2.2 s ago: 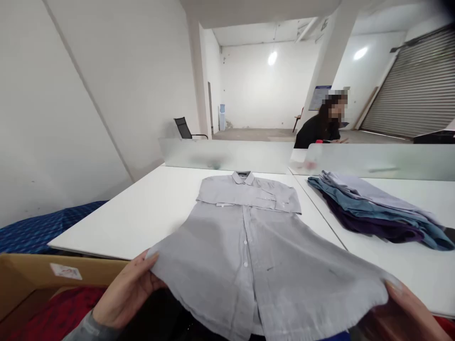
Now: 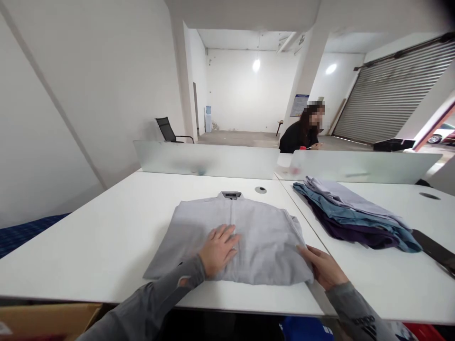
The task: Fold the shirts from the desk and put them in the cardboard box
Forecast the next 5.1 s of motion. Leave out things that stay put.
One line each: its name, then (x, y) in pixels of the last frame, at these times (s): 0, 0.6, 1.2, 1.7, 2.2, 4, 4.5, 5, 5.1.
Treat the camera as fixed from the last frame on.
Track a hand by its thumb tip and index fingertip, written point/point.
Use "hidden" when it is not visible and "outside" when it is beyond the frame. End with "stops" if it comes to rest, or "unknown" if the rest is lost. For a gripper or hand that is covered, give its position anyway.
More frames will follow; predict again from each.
light gray button-up shirt: (236, 241) (202, 236) (202, 237) (215, 247) (224, 245) outside hidden hidden hidden
left hand: (236, 253)/(241, 239) (226, 301)/(227, 263) (214, 283)/(223, 271) (176, 250)/(176, 249) (185, 242)/(185, 245) outside unknown
right hand: (298, 247)/(296, 248) (215, 220)/(213, 208) (219, 218)/(218, 218) (249, 243)/(245, 244) (256, 231)/(261, 218) outside (223, 265)/(218, 264) (330, 203)/(332, 198) (333, 199)/(339, 193)

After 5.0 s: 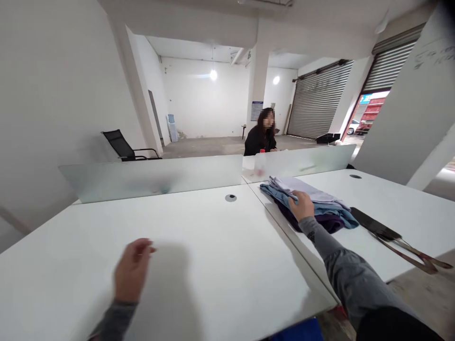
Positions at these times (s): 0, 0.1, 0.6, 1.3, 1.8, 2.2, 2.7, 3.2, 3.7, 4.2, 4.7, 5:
lavender striped shirt: (309, 190) (309, 190) (296, 180) (201, 253) (195, 260) (197, 254) (210, 258) (192, 264) (184, 286) (186, 301) (196, 266) (195, 243)
right hand: (289, 198)/(290, 194) (291, 194)/(295, 188) (290, 171)/(286, 172) (209, 288)/(210, 263) (218, 258)/(217, 263) (224, 262)/(219, 260) (251, 221)/(252, 224) (229, 258)/(224, 235) (225, 226)/(225, 230) (250, 229)/(246, 222) (262, 162)/(256, 155) (235, 167)/(235, 162)

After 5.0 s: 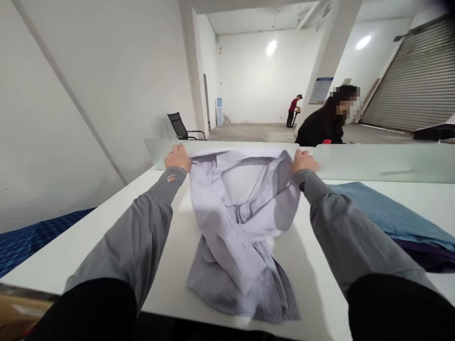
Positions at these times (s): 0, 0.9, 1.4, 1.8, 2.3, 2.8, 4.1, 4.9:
lavender striped shirt: (243, 227) (239, 230) (237, 236) (229, 247) (230, 251) (243, 257) stops
left hand: (191, 159)/(184, 148) (158, 191)/(161, 190) (201, 261)/(197, 268) (179, 281)/(176, 288) (181, 279)/(182, 281) (177, 283)/(178, 280) (242, 303)/(240, 300) (225, 232)/(229, 221)

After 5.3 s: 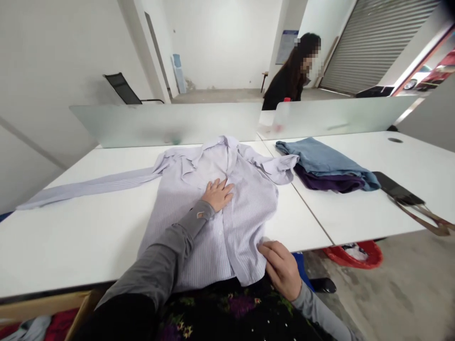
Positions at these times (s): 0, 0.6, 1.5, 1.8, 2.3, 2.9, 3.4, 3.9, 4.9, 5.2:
lavender striped shirt: (217, 208) (219, 213) (221, 211) (223, 210) (222, 209) (213, 204) (218, 196) (221, 194) (221, 201) (220, 200)
left hand: (233, 194)/(234, 184) (233, 193)/(232, 183) (240, 197)/(236, 184) (239, 198)/(236, 185) (224, 232)/(226, 210) (203, 192)/(201, 191) (200, 153)/(198, 154) (207, 146)/(207, 146) (197, 153)/(198, 154) (196, 151)/(197, 153)
right hand: (265, 259)/(256, 250) (288, 289)/(276, 286) (275, 213)/(278, 212) (300, 217)/(297, 211) (262, 255)/(252, 244) (225, 177)/(225, 182) (242, 156)/(240, 159) (240, 158)/(237, 159) (222, 144)/(222, 145) (219, 152)/(217, 150)

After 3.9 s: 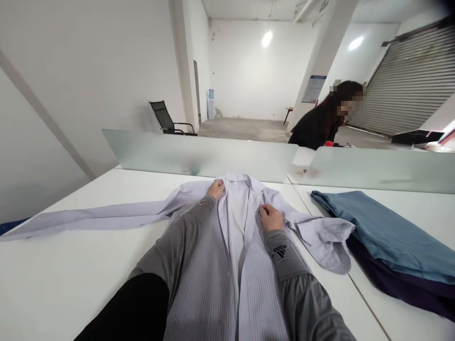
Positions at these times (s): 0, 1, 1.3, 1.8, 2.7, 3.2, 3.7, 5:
lavender striped shirt: (233, 256) (231, 268) (230, 266) (224, 268) (227, 266) (222, 274) (227, 271) (227, 249)
left hand: (225, 186)/(225, 186) (212, 194)/(213, 196) (211, 192)/(212, 194) (224, 200)/(230, 193) (240, 227)/(236, 213) outside (193, 224)/(194, 210) (225, 200)/(229, 196)
right hand: (263, 209)/(259, 209) (243, 186)/(242, 187) (237, 195)/(235, 192) (231, 201)/(231, 193) (233, 199)/(229, 194) (233, 199)/(229, 193) (257, 214)/(258, 205) (244, 201)/(240, 197)

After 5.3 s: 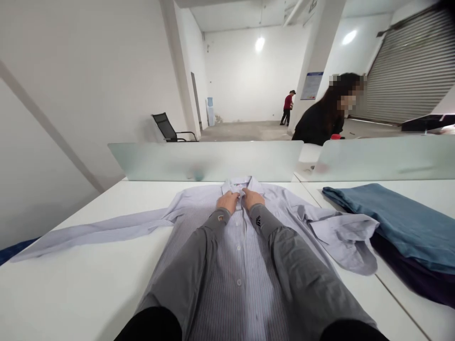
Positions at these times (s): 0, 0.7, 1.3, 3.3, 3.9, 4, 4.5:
lavender striped shirt: (238, 251) (239, 257) (241, 268) (246, 280) (245, 271) (245, 274) (243, 276)
left hand: (237, 198)/(239, 193) (235, 189)/(234, 189) (240, 194)/(238, 194) (260, 240)/(256, 222) unknown

